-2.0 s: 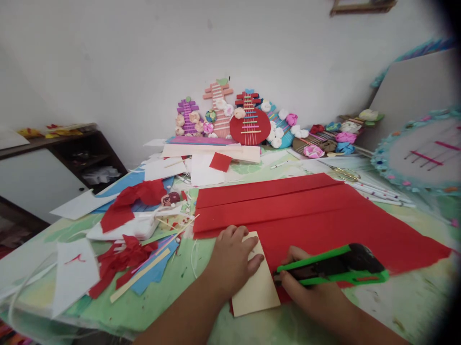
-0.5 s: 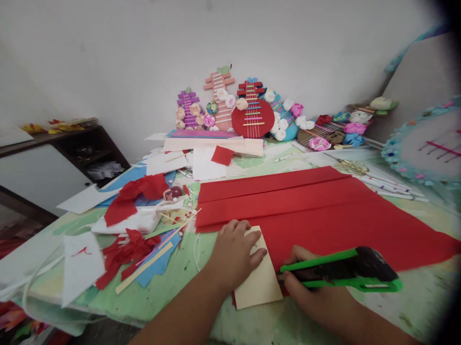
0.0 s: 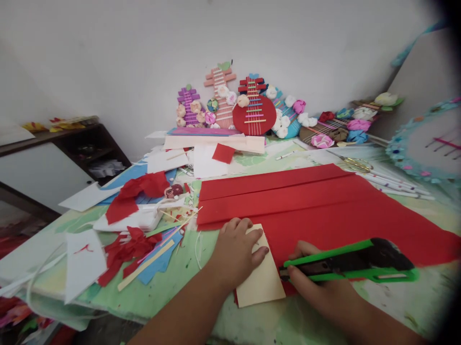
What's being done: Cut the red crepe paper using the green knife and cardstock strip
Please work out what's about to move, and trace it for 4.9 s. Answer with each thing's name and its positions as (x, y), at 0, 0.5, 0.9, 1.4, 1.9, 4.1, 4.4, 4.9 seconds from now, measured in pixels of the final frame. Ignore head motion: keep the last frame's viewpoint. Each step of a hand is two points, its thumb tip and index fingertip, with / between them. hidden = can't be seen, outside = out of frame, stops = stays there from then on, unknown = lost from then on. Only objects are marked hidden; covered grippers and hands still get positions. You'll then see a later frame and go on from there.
green and black utility knife: (349, 263) (353, 277) (352, 277) (350, 283) (344, 267) (302, 265) (303, 266) (366, 255)
left hand: (265, 248)/(262, 235) (265, 248)/(262, 235) (265, 247)/(262, 234) (265, 248)/(262, 235) (266, 248)/(262, 235) (289, 299)/(273, 239) stops
right hand: (292, 265)/(298, 274) (289, 268)/(299, 279) (290, 269)/(299, 280) (288, 272)/(299, 282) (291, 268)/(297, 276) (286, 246)/(276, 226) (285, 250)/(275, 227) (311, 235)/(299, 223)

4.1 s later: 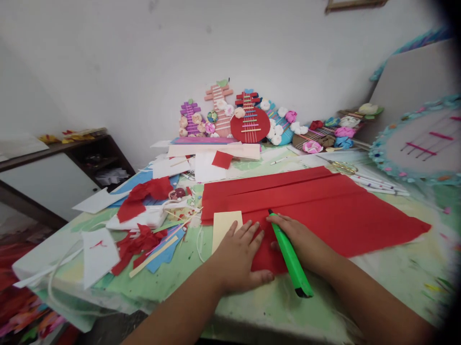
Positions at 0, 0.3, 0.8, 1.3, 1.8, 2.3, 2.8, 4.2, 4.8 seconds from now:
green and black utility knife: (290, 253) (290, 254) (337, 239) (338, 258) (337, 261) (334, 260) (333, 257) (336, 253) (341, 254)
left hand: (277, 281)/(265, 233) (276, 280)/(265, 233) (276, 280)/(265, 233) (264, 256)/(266, 234) unknown
right hand: (276, 238)/(267, 221) (275, 241)/(266, 222) (294, 225)/(286, 217) (288, 251)/(284, 247) (285, 250)/(282, 249) (285, 253)/(284, 257) (286, 256)/(283, 263) (288, 251)/(288, 260) (290, 251)/(294, 264)

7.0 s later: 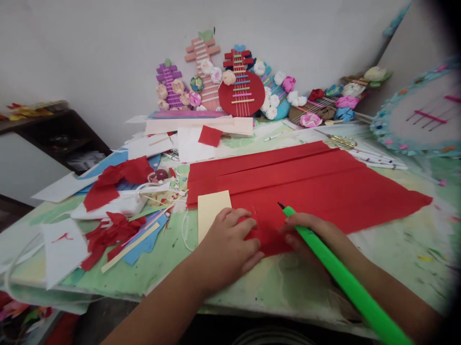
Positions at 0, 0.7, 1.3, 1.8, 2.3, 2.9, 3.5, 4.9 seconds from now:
green and black utility knife: (335, 268) (291, 266) (290, 267) (289, 271) (282, 267) (285, 264) (287, 263) (286, 252)
left hand: (265, 252)/(258, 249) (266, 251)/(260, 250) (269, 254)/(263, 250) (266, 257)/(262, 253) (264, 251)/(259, 253) (262, 256)/(256, 257) (261, 256)/(257, 259) (261, 253)/(265, 248)
right hand: (290, 237)/(284, 226) (290, 242)/(274, 238) (285, 245)/(273, 244) (285, 246)/(271, 244) (288, 245)/(271, 238) (292, 245)/(275, 236) (294, 249)/(277, 236) (290, 235)/(274, 219)

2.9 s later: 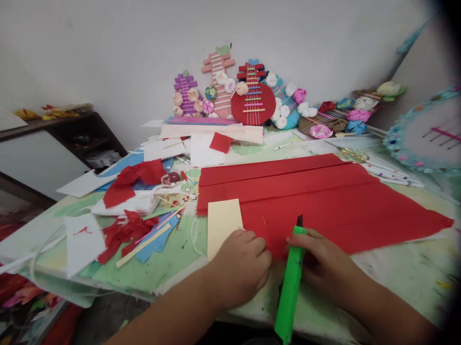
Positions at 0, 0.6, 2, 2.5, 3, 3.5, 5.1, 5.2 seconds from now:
green and black utility knife: (292, 275) (295, 274) (294, 264) (294, 264) (295, 262) (309, 255) (377, 208) (353, 191)
cream cardstock strip: (225, 228) (225, 228) (225, 228) (225, 232) (238, 252) (201, 257) (256, 248) (256, 249)
left hand: (270, 265)/(263, 266) (269, 265)/(264, 268) (268, 262)/(272, 258) (228, 223)/(221, 199) (230, 215)/(225, 218) (215, 200)/(210, 209) (272, 254)/(264, 227) (271, 254)/(261, 227)
right hand: (300, 257)/(283, 246) (302, 261)/(285, 246) (297, 246)/(282, 228) (298, 247)/(283, 230) (299, 248)/(284, 229) (303, 241)/(303, 225) (339, 199)/(329, 186) (304, 178)/(294, 176)

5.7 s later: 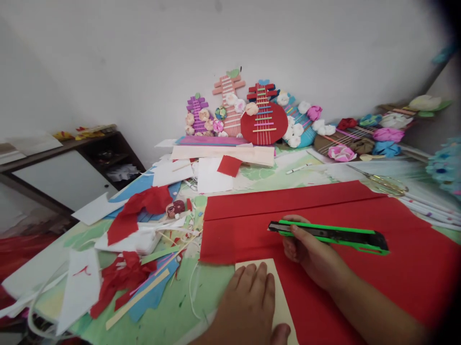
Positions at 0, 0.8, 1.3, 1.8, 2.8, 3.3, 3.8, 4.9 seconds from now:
green and black utility knife: (328, 236) (329, 239) (280, 236) (281, 246) (292, 215) (295, 215) (293, 215) (291, 216)
left hand: (287, 328)/(272, 277) (286, 329)/(272, 277) (294, 327)/(276, 280) (274, 299)/(278, 281) (271, 325)/(276, 314) unknown
right hand: (291, 225)/(287, 221) (293, 225)/(285, 222) (245, 252)/(242, 244) (245, 260)/(238, 253) (266, 214)/(263, 212) (268, 212)/(265, 216) (267, 214)/(264, 212) (264, 218)/(259, 217)

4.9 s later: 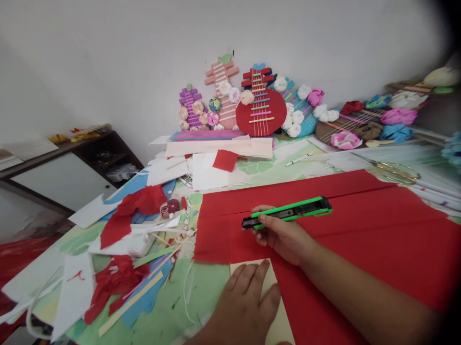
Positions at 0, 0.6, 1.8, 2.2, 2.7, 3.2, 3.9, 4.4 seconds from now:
green and black utility knife: (288, 213) (277, 246) (271, 244) stops
left hand: (294, 342)/(276, 286) (270, 304)/(279, 287) outside/(278, 286) outside/(278, 287) outside/(279, 287) outside/(278, 285) outside/(278, 290) outside/(278, 289)
right hand: (258, 216)/(254, 215) (238, 262)/(231, 260) stops

